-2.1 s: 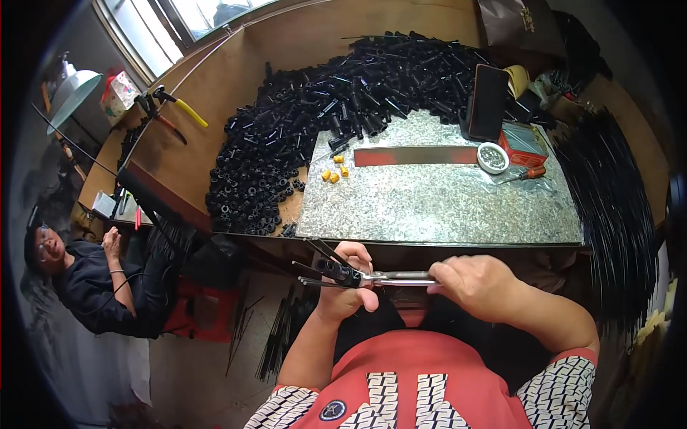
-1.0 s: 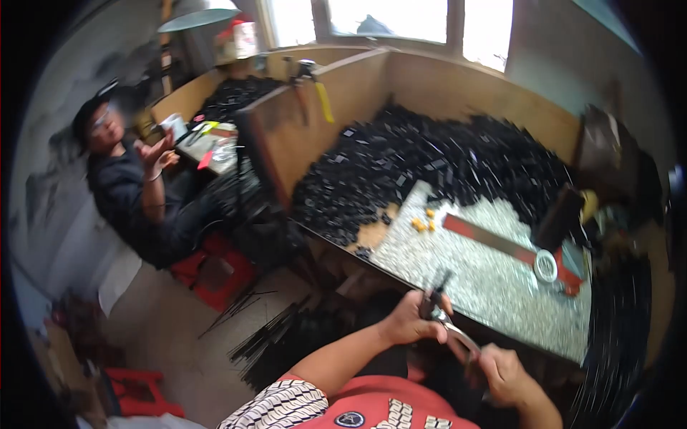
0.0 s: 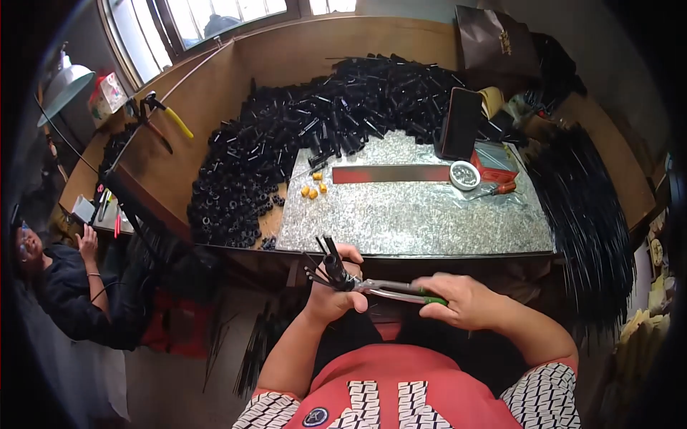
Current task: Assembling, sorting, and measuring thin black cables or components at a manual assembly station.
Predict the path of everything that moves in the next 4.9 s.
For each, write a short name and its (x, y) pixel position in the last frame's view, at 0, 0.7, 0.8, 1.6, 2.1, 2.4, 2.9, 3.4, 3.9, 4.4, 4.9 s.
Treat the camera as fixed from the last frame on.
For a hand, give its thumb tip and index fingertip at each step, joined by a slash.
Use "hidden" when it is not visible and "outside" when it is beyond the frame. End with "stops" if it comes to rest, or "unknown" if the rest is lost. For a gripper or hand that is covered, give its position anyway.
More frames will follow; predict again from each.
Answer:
green-handled steel pincers: (403, 292) (394, 300) (394, 301) (411, 300) (400, 297) (431, 254) (380, 262) (363, 270) (356, 270) (359, 271) (404, 261)
bundle of black umbrella ribs with runner: (335, 271) (330, 281) (330, 281) (349, 291) (324, 280) (317, 278) (325, 282) (341, 284) (346, 292) (347, 286) (321, 279)
left hand: (366, 313)/(354, 260) (366, 315)/(345, 269) (364, 316)/(345, 269) (387, 320)/(355, 281) (331, 308)/(342, 277) (332, 300)/(338, 284) (363, 280)/(346, 286) (374, 276)/(367, 280) (375, 294)/(372, 291) (378, 285)/(373, 278) (367, 296)/(339, 280)
right hand: (425, 312)/(425, 290) (410, 319)/(419, 316) (410, 320)/(418, 317) (442, 298)/(458, 287) (423, 320)/(432, 294) (444, 280)/(463, 272) (396, 288)/(407, 257) (374, 296)/(385, 266) (374, 294)/(380, 267) (369, 296)/(379, 270) (433, 259)/(447, 254)

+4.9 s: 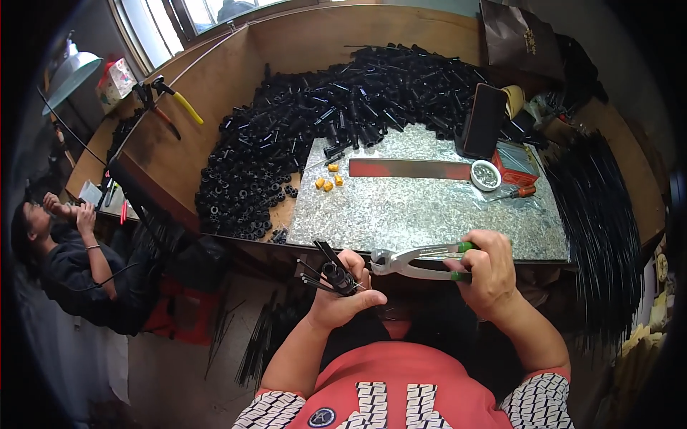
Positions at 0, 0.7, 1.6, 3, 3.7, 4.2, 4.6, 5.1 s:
green-handled steel pincers: (424, 262) (428, 273) (428, 295) (421, 292) (433, 262) (472, 163) (461, 163) (457, 161)
bundle of black umbrella ribs with runner: (336, 276) (351, 268) (358, 278) (373, 269) (358, 264) (362, 279) (354, 276) (353, 276)
left hand: (383, 296)/(355, 277) (395, 296)/(366, 269) (384, 314)/(391, 279) (396, 306)/(396, 270) (391, 287)/(377, 257) (397, 301)/(381, 265) (392, 296)/(377, 263) (391, 295)/(375, 261)
right hand: (453, 260)/(470, 258) (465, 259)/(473, 271) (454, 319)/(461, 289) (449, 308)/(427, 290) (450, 266)/(451, 258) (485, 179)/(490, 175) (482, 175)/(483, 174) (471, 179)/(475, 178)

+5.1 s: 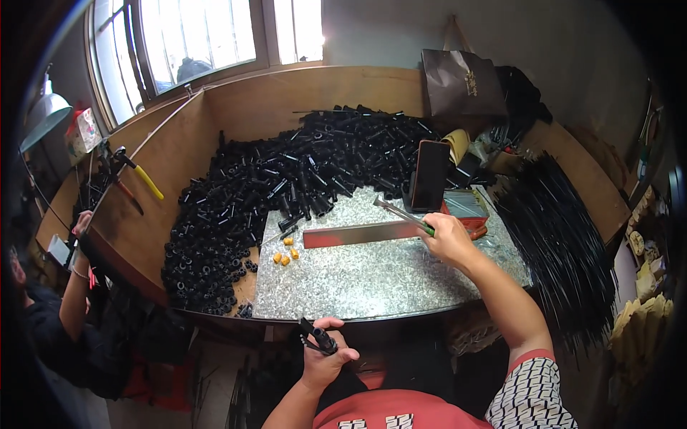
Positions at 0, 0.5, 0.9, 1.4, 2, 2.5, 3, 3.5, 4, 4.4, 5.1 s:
green-handled steel pincers: (408, 218) (372, 336) (370, 345) (368, 346) (369, 352) (348, 319) (358, 350) (365, 350) (368, 354) (369, 362) (358, 355)
bundle of black umbrella ribs with runner: (321, 340) (335, 341) (339, 343) (338, 343) (340, 341) (306, 346) (289, 345) (298, 349) (293, 349) (304, 356) (292, 347)
left hand: (359, 352)/(339, 323) (374, 361)/(349, 320) (379, 363)/(354, 324) (378, 363)/(354, 323) (373, 357)/(352, 324) (336, 375)/(328, 319) (319, 371)/(328, 333) (335, 371)/(336, 335) (333, 374)/(327, 331) (348, 369)/(340, 350) (338, 358)/(318, 334)
right hand: (423, 233)/(426, 231) (364, 349)/(364, 339) (366, 350)/(361, 344) (364, 352)/(357, 344) (358, 355)/(354, 345) (350, 363)/(348, 335) (392, 352)/(361, 329) (403, 347)/(368, 326) (401, 356)/(372, 332) (406, 363)/(378, 343) (395, 360)/(367, 336)

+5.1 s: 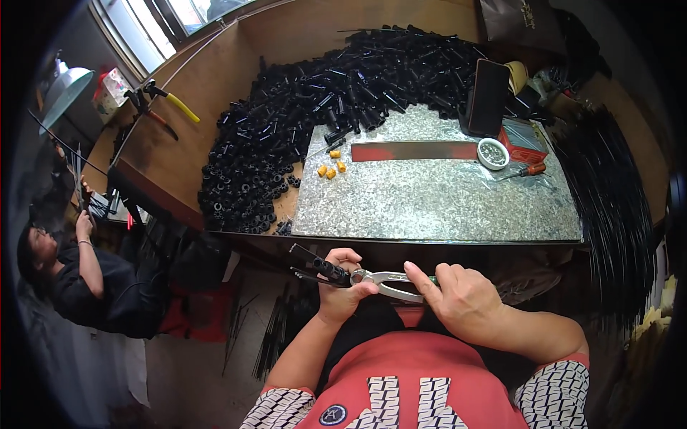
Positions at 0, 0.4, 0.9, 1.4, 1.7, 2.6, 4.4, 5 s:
green-handled steel pincers: (399, 285) (398, 294) (396, 292) (429, 210) (428, 212) (434, 215) stops
bundle of black umbrella ribs with runner: (328, 271) (326, 286) (320, 287) (258, 275) (271, 278) (293, 275) (406, 271) (429, 227)
left hand: (378, 286)/(358, 258) (377, 294)/(365, 281) (354, 305)/(366, 265) (210, 289)/(262, 234) (205, 282)/(249, 233) (204, 272)/(253, 222) (390, 210)/(374, 168) (442, 184)/(429, 181)
right hand: (438, 296)/(412, 263) (437, 300)/(410, 271) (432, 297)/(402, 268) (444, 240)/(444, 197) (443, 235)/(445, 196) outside (386, 307)/(409, 303) (432, 216)/(432, 210)

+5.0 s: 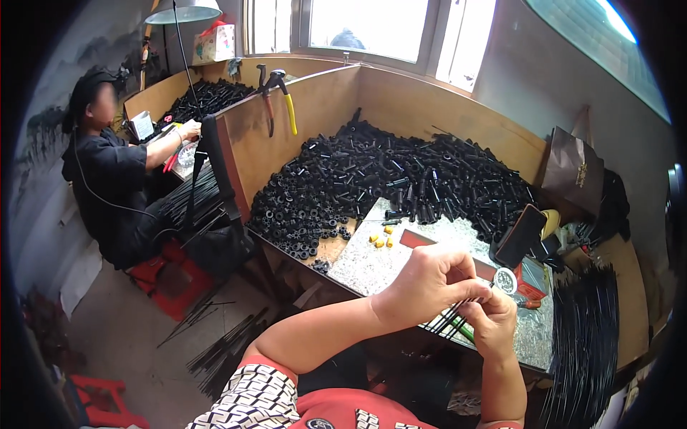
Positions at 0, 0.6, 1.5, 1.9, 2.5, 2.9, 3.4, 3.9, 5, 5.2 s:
bundle of black umbrella ribs with runner: (455, 314) (468, 302) (473, 313) (469, 320) (469, 308) (465, 306) (448, 307) (445, 305) (437, 309) (438, 311)
black plastic notched ring: hidden hidden hidden hidden hidden (352, 230) (437, 256) (451, 271) (447, 284) (441, 282)
left hand: (480, 289)/(472, 284) (375, 226)/(380, 214) outside/(472, 402) outside (336, 228)/(325, 228) (362, 236)/(356, 228) (429, 262)/(440, 244) (439, 282)/(455, 260) (432, 288)/(443, 276) (441, 287)/(455, 272)
right hand: (458, 308)/(459, 304) (470, 298)/(470, 297) (478, 308)/(479, 296) (476, 313)/(477, 304) (469, 303)/(474, 302) (464, 303)/(467, 303) (448, 303)/(449, 303) (444, 300)/(443, 300) (436, 301)/(428, 307) (434, 302)/(429, 308)

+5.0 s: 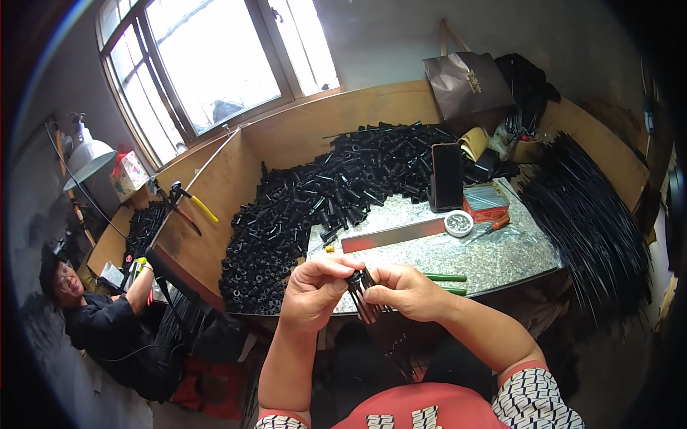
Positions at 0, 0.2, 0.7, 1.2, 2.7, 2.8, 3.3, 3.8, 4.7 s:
green-handled steel pincers: (435, 282) (435, 282) (435, 282) (435, 282) (435, 282) (435, 282) (398, 276) stops
bundle of black umbrella ribs with runner: (365, 297) (367, 299) (369, 283) (361, 291) (367, 320) (364, 321) (351, 327) (359, 331) (360, 331)
black plastic notched ring: (353, 276) (354, 275) (358, 258) (340, 271) (363, 310) (360, 312) (349, 318) (357, 324) (358, 325)
left hand: (342, 286)/(344, 272) (346, 281)/(353, 262) (347, 265)/(342, 235) (348, 283)/(340, 265) (375, 306)/(367, 301) (371, 310)/(361, 302) (361, 315)/(350, 306) (372, 318)/(363, 318) (393, 338)/(358, 306)
right hand: (364, 291)/(364, 299) (364, 292)/(368, 298) (364, 288)/(375, 289) (359, 292)/(366, 290) (378, 320)/(385, 315) (375, 324)/(381, 319) (434, 293)/(440, 283) (434, 294)/(440, 281) (437, 274)/(434, 263)

